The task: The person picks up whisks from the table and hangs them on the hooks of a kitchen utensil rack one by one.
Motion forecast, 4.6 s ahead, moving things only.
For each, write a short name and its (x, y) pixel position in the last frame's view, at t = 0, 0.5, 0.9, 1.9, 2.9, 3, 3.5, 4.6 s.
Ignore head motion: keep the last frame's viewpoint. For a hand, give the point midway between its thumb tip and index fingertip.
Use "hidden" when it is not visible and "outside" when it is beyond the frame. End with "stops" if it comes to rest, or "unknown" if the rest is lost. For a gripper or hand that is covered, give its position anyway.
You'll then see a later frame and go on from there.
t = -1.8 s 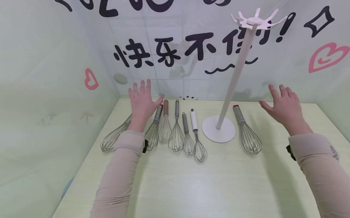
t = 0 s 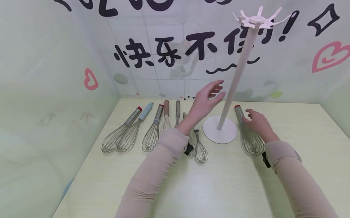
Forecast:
large steel whisk with red cap: (244, 127) (244, 127) (243, 127) (251, 123) (257, 110) (259, 108) (270, 97) (283, 70)
left hand: (219, 87) (224, 88) (227, 89) stops
right hand: (239, 114) (237, 116) (237, 117) (244, 113) (252, 100) (254, 98) (266, 87) (283, 57)

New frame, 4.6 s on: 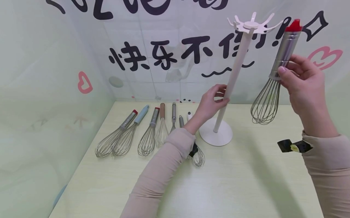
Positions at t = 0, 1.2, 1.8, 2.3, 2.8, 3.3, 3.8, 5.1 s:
large steel whisk with red cap: (276, 76) (282, 74) (282, 75) (271, 76) (261, 77) (257, 76) (255, 76) (251, 75)
right hand: (276, 63) (278, 59) (277, 62) (267, 64) (259, 66) (255, 66) (254, 66) (251, 67)

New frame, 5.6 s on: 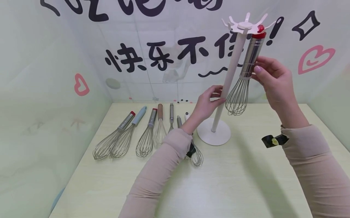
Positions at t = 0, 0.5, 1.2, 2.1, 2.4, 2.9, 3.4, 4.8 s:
small whisk with white handle: (196, 151) (196, 151) (196, 151) (196, 151) (196, 151) (196, 151) (196, 151) (193, 137)
left hand: (220, 93) (219, 94) (210, 97) (194, 105) (192, 110) (191, 114) (188, 117) (188, 122)
right hand: (250, 63) (258, 54) (271, 31) (264, 17) (263, 17) (262, 17) (264, 17) (266, 19)

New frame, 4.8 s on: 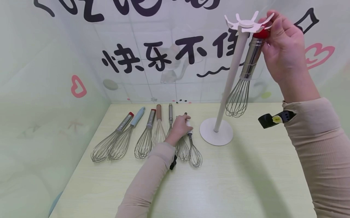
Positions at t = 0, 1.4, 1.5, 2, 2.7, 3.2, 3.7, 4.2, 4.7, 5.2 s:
small whisk with white handle: (191, 139) (192, 139) (192, 138) (194, 135) (196, 125) (197, 117) (197, 109) (197, 103) (199, 99) (202, 97)
left hand: (187, 123) (187, 123) (187, 122) (189, 115) (190, 106) (191, 98) (190, 90) (189, 84) (192, 79) (195, 78)

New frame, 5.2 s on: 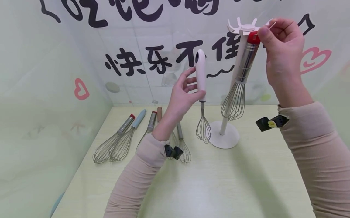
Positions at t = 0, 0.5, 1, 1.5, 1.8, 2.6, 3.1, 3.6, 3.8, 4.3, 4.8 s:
small whisk with white handle: (202, 98) (203, 98) (204, 98) (203, 93) (202, 90) (203, 84) (208, 81) stops
left hand: (196, 80) (197, 80) (198, 79) (197, 75) (196, 73) (197, 66) (204, 64) (207, 63) (207, 63) (207, 63) (209, 65)
right hand: (261, 25) (271, 21) (266, 20) (262, 21) (260, 21) (256, 23) stops

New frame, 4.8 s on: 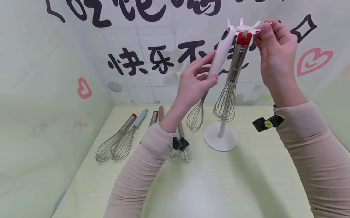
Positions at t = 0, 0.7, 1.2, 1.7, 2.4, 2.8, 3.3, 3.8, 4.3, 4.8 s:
left hand: (211, 64) (212, 69) (211, 74) (210, 77) (199, 80) (191, 89) (183, 98) (181, 105) (180, 111) (180, 116)

